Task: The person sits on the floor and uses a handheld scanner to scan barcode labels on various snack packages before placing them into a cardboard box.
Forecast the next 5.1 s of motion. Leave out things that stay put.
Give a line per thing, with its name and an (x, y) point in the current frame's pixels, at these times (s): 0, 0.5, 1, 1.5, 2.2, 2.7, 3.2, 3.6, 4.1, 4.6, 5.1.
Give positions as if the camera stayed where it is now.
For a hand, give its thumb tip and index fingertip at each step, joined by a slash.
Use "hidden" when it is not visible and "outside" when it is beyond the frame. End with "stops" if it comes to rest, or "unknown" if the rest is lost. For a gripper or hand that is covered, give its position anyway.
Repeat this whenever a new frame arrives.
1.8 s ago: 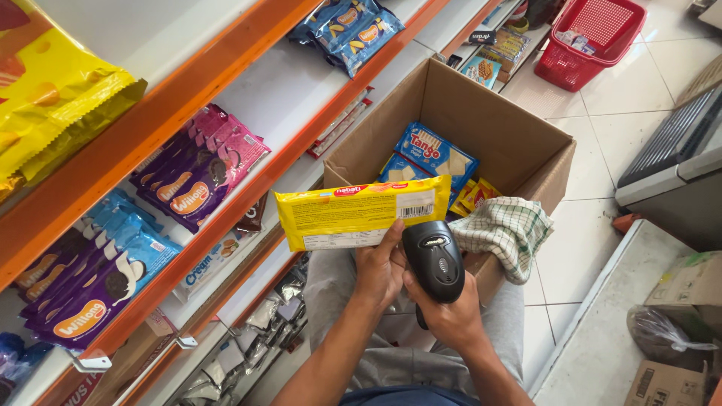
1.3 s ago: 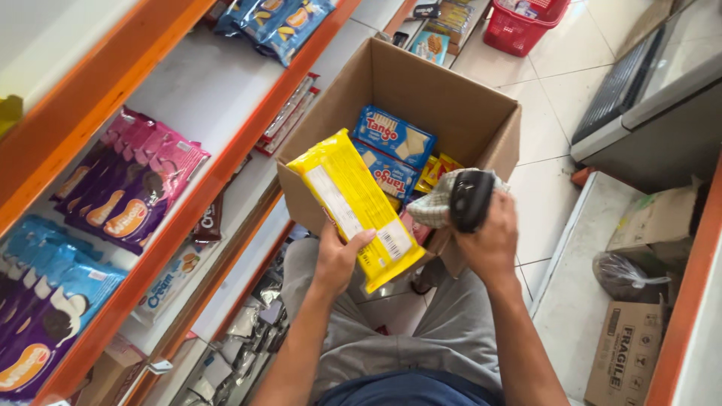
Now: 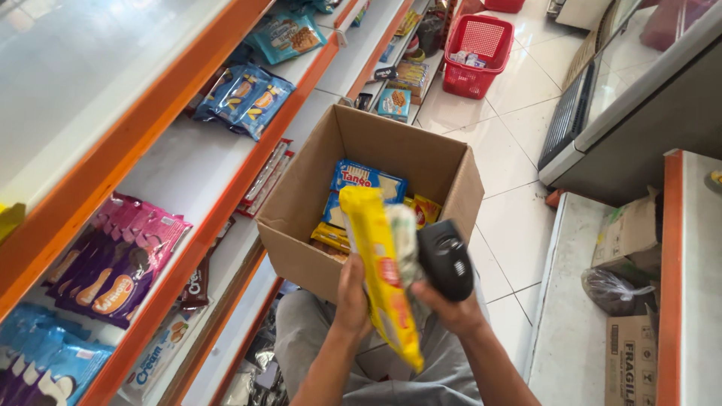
yellow Nabati wafer pack: (380, 274) (350, 255) (343, 225) (366, 233) (299, 235) (158, 192) outside outside outside outside hidden
black handheld barcode scanner: (446, 259) (440, 263) (487, 222) (466, 232) (397, 224) (243, 149) (87, 146) (56, 147) (55, 159) (307, 196) (388, 201)
green checkered cloth: (404, 242) (396, 265) (417, 238) (426, 239) (435, 238) stops
left hand: (353, 257)/(376, 244) (364, 236)/(397, 227) (320, 219)/(343, 210) (349, 228)/(351, 215) (279, 267)/(279, 268) outside outside outside outside (269, 247)/(261, 239) (355, 206)/(350, 196)
right hand: (420, 284)/(422, 253) (423, 284)/(427, 261) (461, 232)/(472, 227) (451, 238)/(465, 230) (364, 266)/(360, 224) (219, 205)/(206, 165) (53, 228)/(40, 164) (44, 211)/(66, 194) (36, 220)/(61, 209) (298, 235)/(294, 215) (408, 210)/(396, 198)

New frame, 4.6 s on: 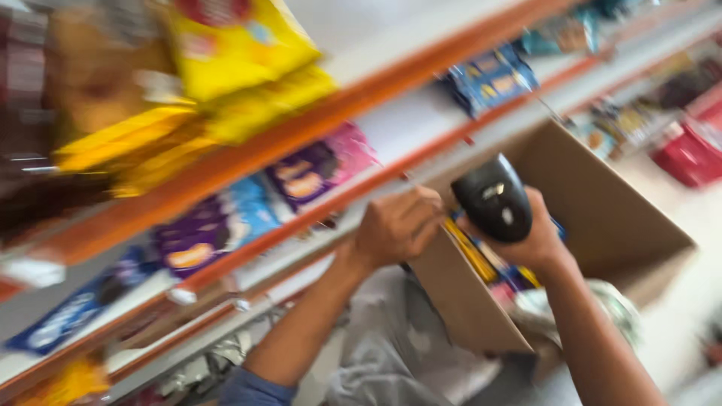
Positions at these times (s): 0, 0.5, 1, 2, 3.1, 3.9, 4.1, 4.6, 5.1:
black handheld barcode scanner: (493, 198) (529, 241) (512, 267) (574, 225) (604, 299) (537, 301) stops
blue Tango wafer pack: (541, 234) (541, 234) (520, 209) (539, 187) (502, 251) (497, 240) (498, 240) (467, 242) (470, 245)
left hand: (439, 223)/(438, 212) (493, 226)/(492, 213) (507, 216)/(524, 209) (513, 206)/(526, 206) (477, 278)/(472, 258) (491, 290)/(484, 270) (493, 295)/(485, 275) (477, 287)/(462, 264) (479, 287)/(473, 269)
right hand: (460, 226)/(468, 207) (544, 263)/(538, 244) (535, 286)/(520, 263) (544, 246)/(554, 235) (544, 292)/(557, 281) (493, 301)/(523, 290) (497, 299)/(522, 290) (492, 296)/(519, 282) (493, 306)/(518, 303)

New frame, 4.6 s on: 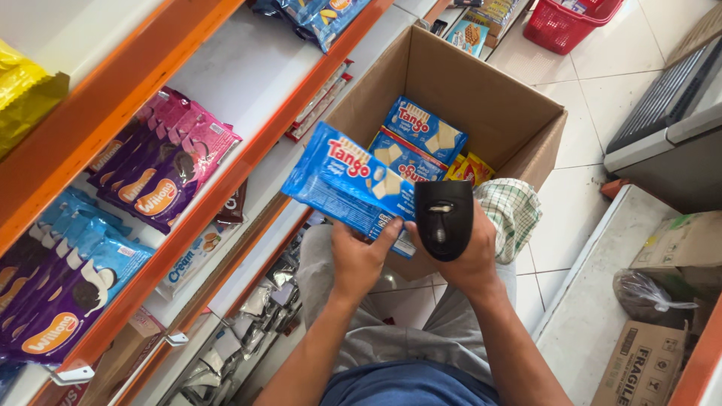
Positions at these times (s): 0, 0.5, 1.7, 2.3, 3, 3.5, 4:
black handheld barcode scanner: (443, 219) (450, 218) (437, 225) (437, 208) (383, 245) (374, 251) (429, 186)
blue Tango wafer pack: (352, 187) (349, 192) (336, 191) (309, 213) (269, 223) (281, 221) (302, 219)
left hand: (395, 222)/(378, 205) (395, 222)/(386, 206) (376, 214)/(364, 196) (338, 223)/(324, 204) (298, 219)/(283, 207) (312, 217)/(300, 208) (325, 224)/(316, 207)
right hand: (409, 226)/(427, 203) (414, 235)/(435, 223) (410, 239)/(416, 209) (397, 232)/(400, 216) (362, 271)/(367, 259) (351, 278)/(358, 267) (393, 205)/(401, 184)

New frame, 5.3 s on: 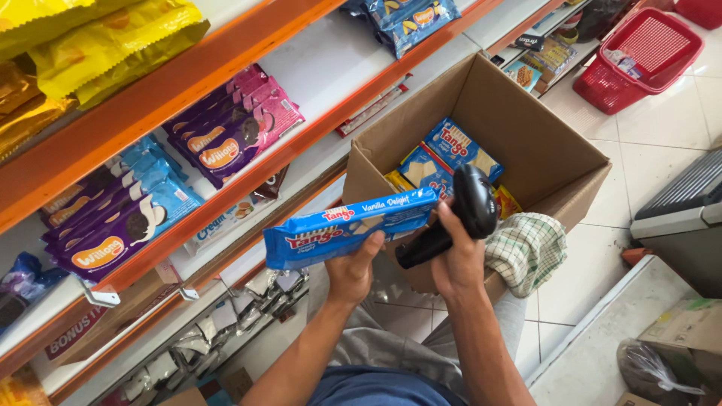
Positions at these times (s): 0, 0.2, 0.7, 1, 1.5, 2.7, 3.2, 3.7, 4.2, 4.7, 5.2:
black handheld barcode scanner: (473, 203) (470, 206) (478, 207) (493, 197) (496, 104) outside (495, 142) (476, 209) (475, 208) (477, 205) (575, 142)
blue Tango wafer pack: (352, 228) (346, 223) (347, 213) (391, 210) (356, 89) outside outside stops
blue Tango wafer pack: (426, 171) (426, 171) (426, 171) (426, 171) (426, 171) (426, 171) (426, 171) (437, 203) (424, 214) (409, 224) (456, 182)
left hand: (377, 235)/(365, 215) (373, 232)/(355, 207) (370, 220)/(361, 199) (397, 210)/(394, 180) (331, 149)/(319, 96) (277, 123)/(270, 99) (444, 159)/(434, 161) (435, 200)/(441, 192) (434, 199)/(435, 197) (416, 228)/(423, 216) (474, 162)/(468, 173)
right hand: (440, 213)/(450, 203) (428, 221)/(445, 202) (427, 223)/(446, 203) (486, 224)/(468, 204) (434, 147)/(449, 94) (291, 33)/(302, 11) (480, 170)/(488, 164) (497, 225)/(481, 207) (498, 228)/(481, 207) (499, 224)/(481, 203) (532, 158)/(537, 152)

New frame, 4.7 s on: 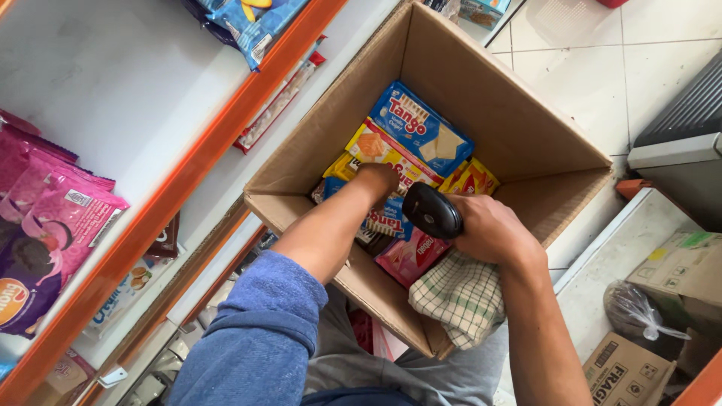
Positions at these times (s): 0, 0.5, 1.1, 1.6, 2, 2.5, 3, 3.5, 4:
black handheld barcode scanner: (432, 211) (554, 169) (527, 302) (415, 360) (511, 311) (455, 330) (478, 369) (527, 279) (548, 339)
green checkered cloth: (458, 298) (458, 298) (470, 333) (457, 339) (485, 293) (427, 349) outside (506, 336) outside
blue Tango wafer pack: (367, 209) (401, 187) (411, 265) (420, 283) (419, 329) (398, 306) (396, 283) (379, 272) (422, 274)
left hand: (374, 214)/(384, 193) (423, 159)/(420, 165) (401, 209)/(436, 215) (383, 255)/(435, 244) (418, 308)/(416, 256) (392, 267)/(399, 239) (362, 266)/(397, 267) (352, 259)/(405, 230) (412, 280)/(419, 253)
right hand: (460, 238)/(438, 208) (488, 197)/(498, 178) (494, 320)/(517, 304) (411, 357)/(438, 334) (463, 310)/(477, 296) (406, 332)/(419, 322) (437, 384)/(463, 348) (531, 306)/(549, 263) (510, 333)/(540, 326)

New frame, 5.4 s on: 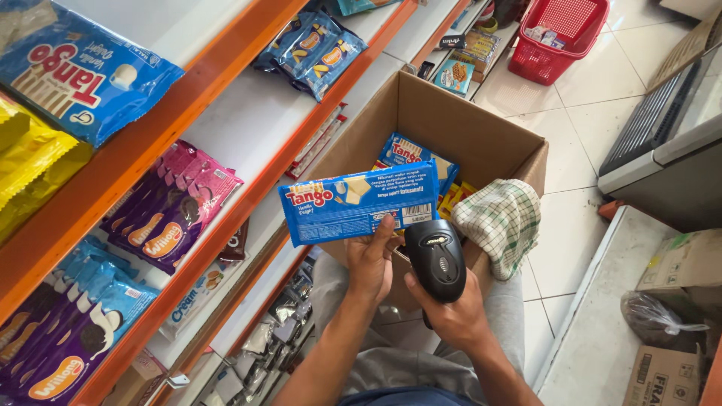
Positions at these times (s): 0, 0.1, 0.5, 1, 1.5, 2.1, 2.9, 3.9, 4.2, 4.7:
black handheld barcode scanner: (435, 259) (434, 260) (461, 244) (460, 210) (355, 80) (265, 41) (235, 51) (445, 205) (449, 212) (447, 210)
blue Tango wafer pack: (359, 203) (358, 204) (373, 220) (370, 199) (246, 111) (148, 80) (112, 86) hidden hidden hidden
left hand: (388, 219)/(390, 211) (386, 220)/(387, 210) (395, 223)/(386, 202) (352, 197)/(344, 170) (235, 190)/(191, 150) (225, 190)/(180, 161) (221, 198)/(187, 162) (424, 177)/(429, 157) (427, 174)/(437, 162) (423, 179)/(438, 164)
right hand: (408, 280)/(415, 276) (408, 281)/(414, 276) (433, 261)/(430, 248) (418, 249)/(429, 195) (324, 133)/(319, 89) (222, 98)/(223, 57) (216, 104)/(224, 91) (469, 224)/(451, 189) (477, 226)/(455, 204) (469, 220)/(450, 203)

